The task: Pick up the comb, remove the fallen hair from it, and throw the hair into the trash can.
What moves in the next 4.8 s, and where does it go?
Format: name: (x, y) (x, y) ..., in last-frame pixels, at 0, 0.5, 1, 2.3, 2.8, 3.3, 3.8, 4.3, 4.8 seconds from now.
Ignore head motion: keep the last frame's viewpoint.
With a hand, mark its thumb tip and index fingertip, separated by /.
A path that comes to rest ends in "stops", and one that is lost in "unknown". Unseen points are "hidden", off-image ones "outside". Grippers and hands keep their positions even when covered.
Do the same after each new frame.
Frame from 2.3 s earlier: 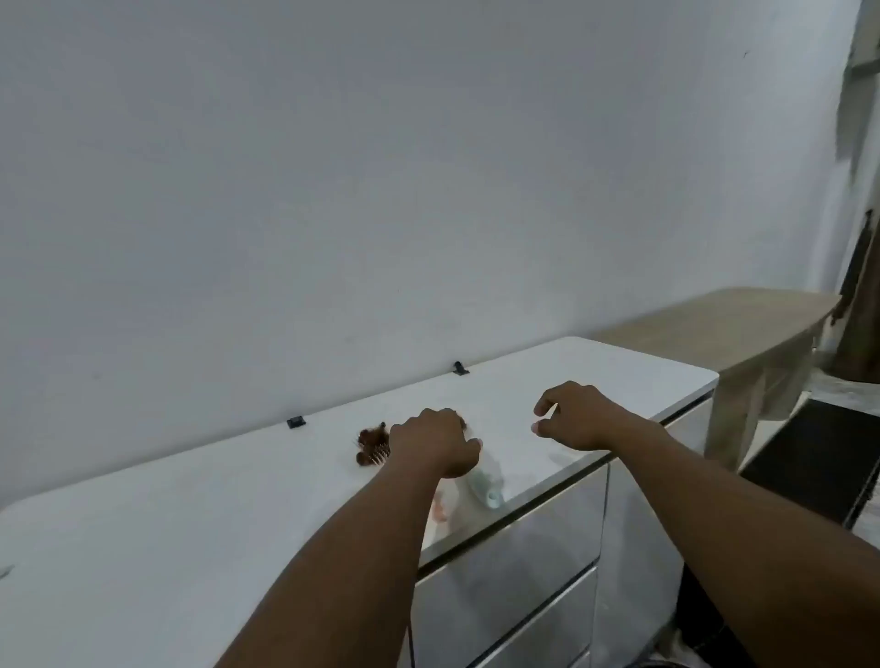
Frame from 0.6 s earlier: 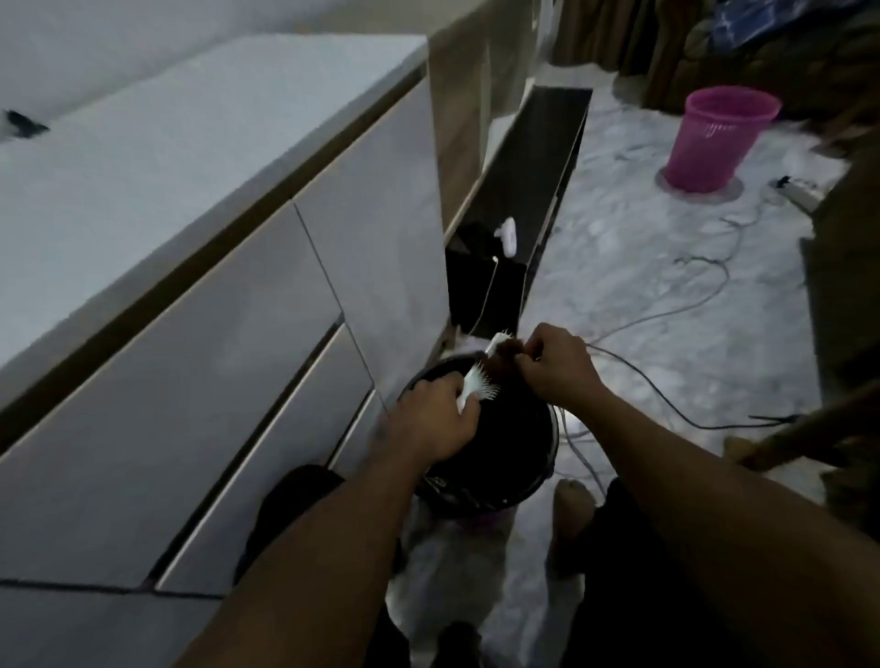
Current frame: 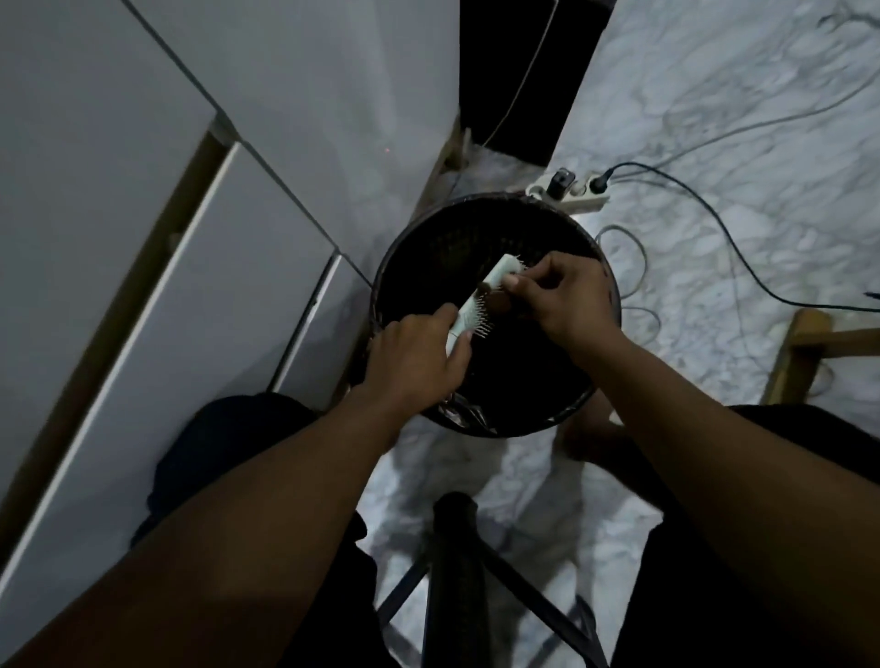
mint green hairbrush: (466, 322) (471, 301) (469, 294) (470, 298) (467, 290) (465, 290) (467, 287) (473, 289) (474, 285)
brown hair clump: (496, 296) (498, 268) (506, 255) (509, 250) (504, 251) (510, 256) (532, 255) hidden hidden
left hand: (472, 330)/(449, 333) (476, 303)/(460, 306) (476, 288)/(462, 300) (478, 287)/(463, 305) (473, 280)/(462, 299) (471, 279)/(460, 295) (473, 277)/(461, 300) stops
right hand: (503, 277)/(519, 288) (476, 261)/(489, 266) (483, 255)/(499, 241) (482, 250)/(497, 241) (486, 255)/(496, 244) (501, 258)/(505, 247) (510, 261)/(513, 257) (493, 237)/(489, 248) (479, 237)/(484, 285)

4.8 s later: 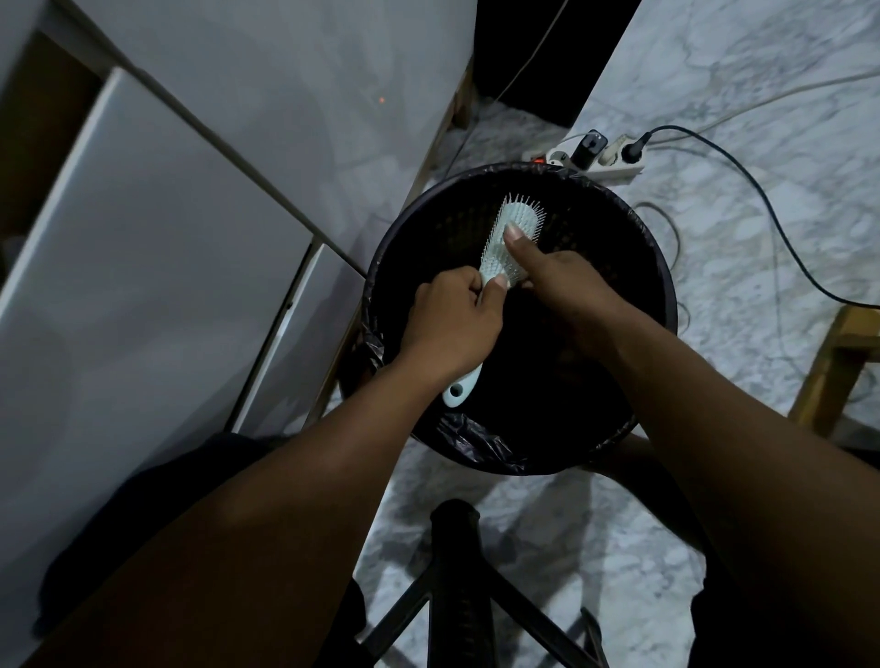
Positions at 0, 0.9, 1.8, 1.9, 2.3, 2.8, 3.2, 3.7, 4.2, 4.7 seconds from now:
mint green hairbrush: (494, 284) (498, 294) (501, 304) (494, 305) (509, 311) (492, 299) (484, 285) (490, 285) (468, 303) (469, 314)
left hand: (501, 274)/(480, 314) (508, 284)/(488, 320) (507, 296)/(481, 330) (501, 295)/(475, 328) (518, 307)/(491, 333) (500, 292)/(479, 322) (486, 275)/(484, 310) (495, 277)/(487, 312) (476, 292)/(459, 323) (498, 317)/(457, 344)
right hand: (505, 224)/(508, 287) (525, 240)/(543, 260) (581, 222)/(562, 246) (513, 237)/(528, 245) (546, 235)/(553, 252) (512, 243)/(503, 285) (553, 233)/(545, 257) (517, 242)/(523, 271) (520, 280)/(529, 284) (530, 275)/(545, 256)

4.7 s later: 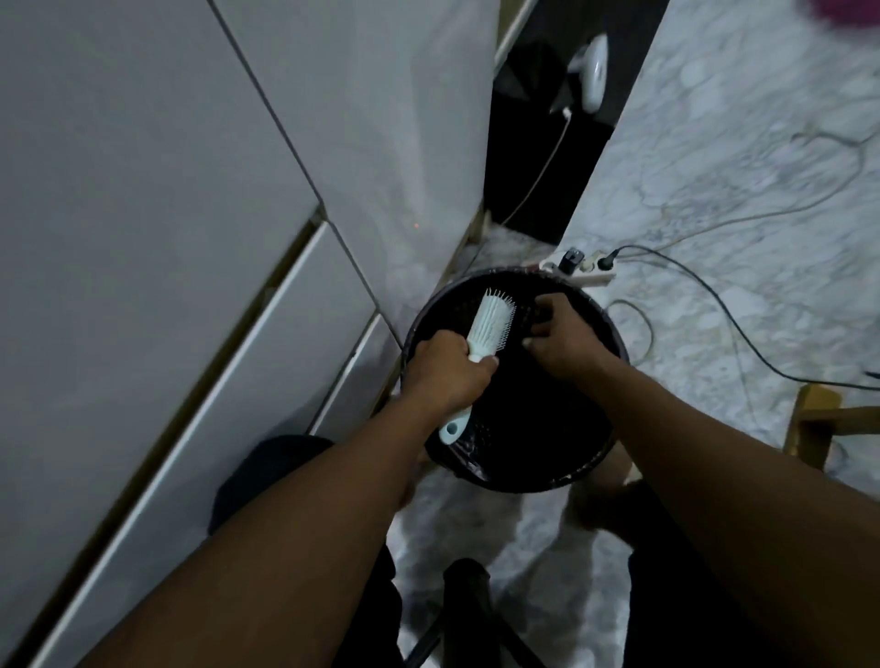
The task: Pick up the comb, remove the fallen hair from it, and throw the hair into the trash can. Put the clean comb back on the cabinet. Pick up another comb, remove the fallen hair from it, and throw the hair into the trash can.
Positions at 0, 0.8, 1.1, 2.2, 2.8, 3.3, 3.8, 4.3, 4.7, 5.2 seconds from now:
pink hairbrush: hidden hidden hidden hidden hidden hidden (481, 388) (501, 377) (501, 357) (498, 351)
brown hair clump: hidden hidden hidden hidden hidden hidden (502, 345) (517, 342) (518, 324) (523, 321)

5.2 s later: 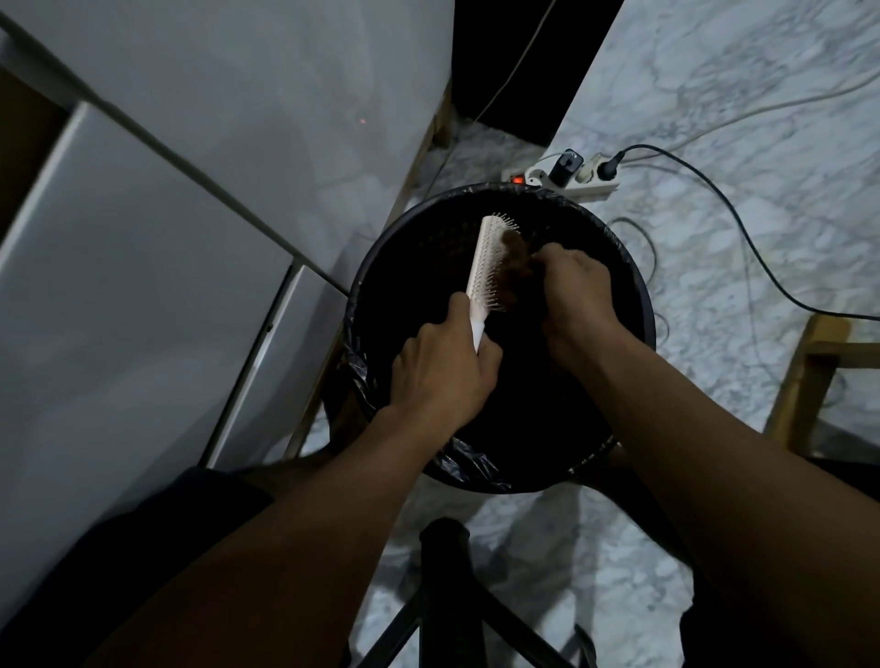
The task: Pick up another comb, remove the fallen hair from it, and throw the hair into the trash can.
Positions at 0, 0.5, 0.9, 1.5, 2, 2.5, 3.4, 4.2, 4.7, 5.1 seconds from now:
pink hairbrush: (478, 311) (481, 306) (476, 309) (476, 299) (480, 314) (466, 315) (477, 313) (494, 321) (495, 333) (467, 331)
brown hair clump: (513, 266) (522, 267) (524, 252) (557, 250) (536, 247) (561, 257) hidden hidden hidden hidden
left hand: (491, 330)/(471, 314) (497, 321)/(476, 317) (490, 323)/(470, 320) (488, 315)/(468, 313) (492, 328)/(472, 312) (477, 327)/(456, 317) (489, 326)/(474, 328) (503, 336)/(487, 341) (502, 351)/(491, 354) (477, 347)/(457, 349)
right hand: (533, 252)/(530, 264) (537, 236)/(529, 246) (495, 263)/(508, 272) (514, 259)/(511, 266) (490, 268)/(506, 265) (515, 279)/(527, 271) (498, 274)/(506, 296) (535, 249)/(547, 281) (539, 253)/(538, 280) (521, 286)/(541, 305)

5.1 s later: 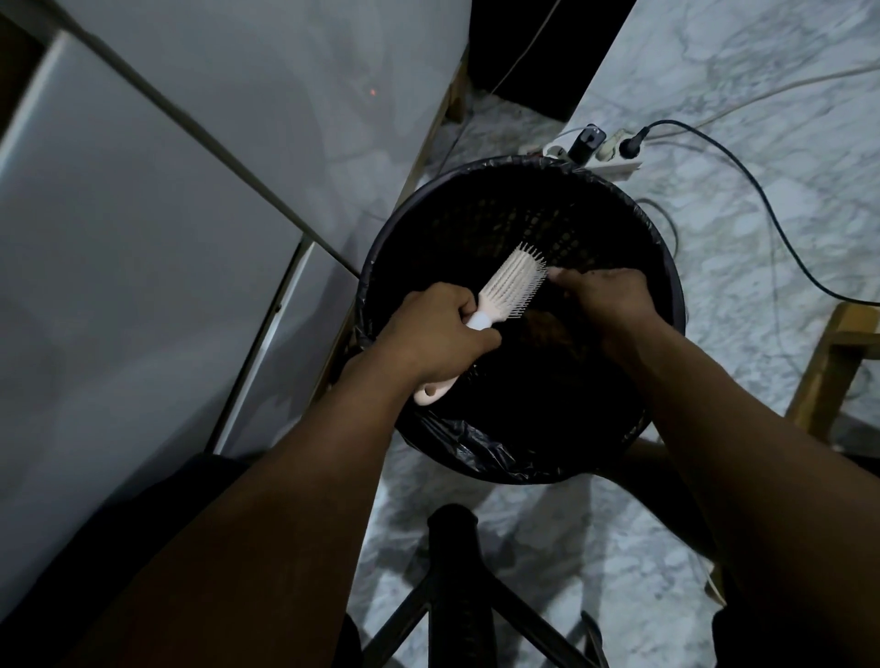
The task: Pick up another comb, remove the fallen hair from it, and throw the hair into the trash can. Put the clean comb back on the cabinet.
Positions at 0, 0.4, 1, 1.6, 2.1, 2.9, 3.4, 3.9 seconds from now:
pink hairbrush: (484, 315) (456, 304) (505, 321) (481, 300) (457, 293) hidden hidden hidden
left hand: (495, 332)/(473, 334) (470, 320)/(452, 313) (515, 340)/(498, 343) (495, 311)/(465, 331) (500, 288)/(430, 353) unknown
right hand: (542, 268)/(563, 288) (511, 309)/(534, 283) (581, 231)/(574, 258) (539, 253)/(545, 277) (591, 209)/(617, 212) unknown

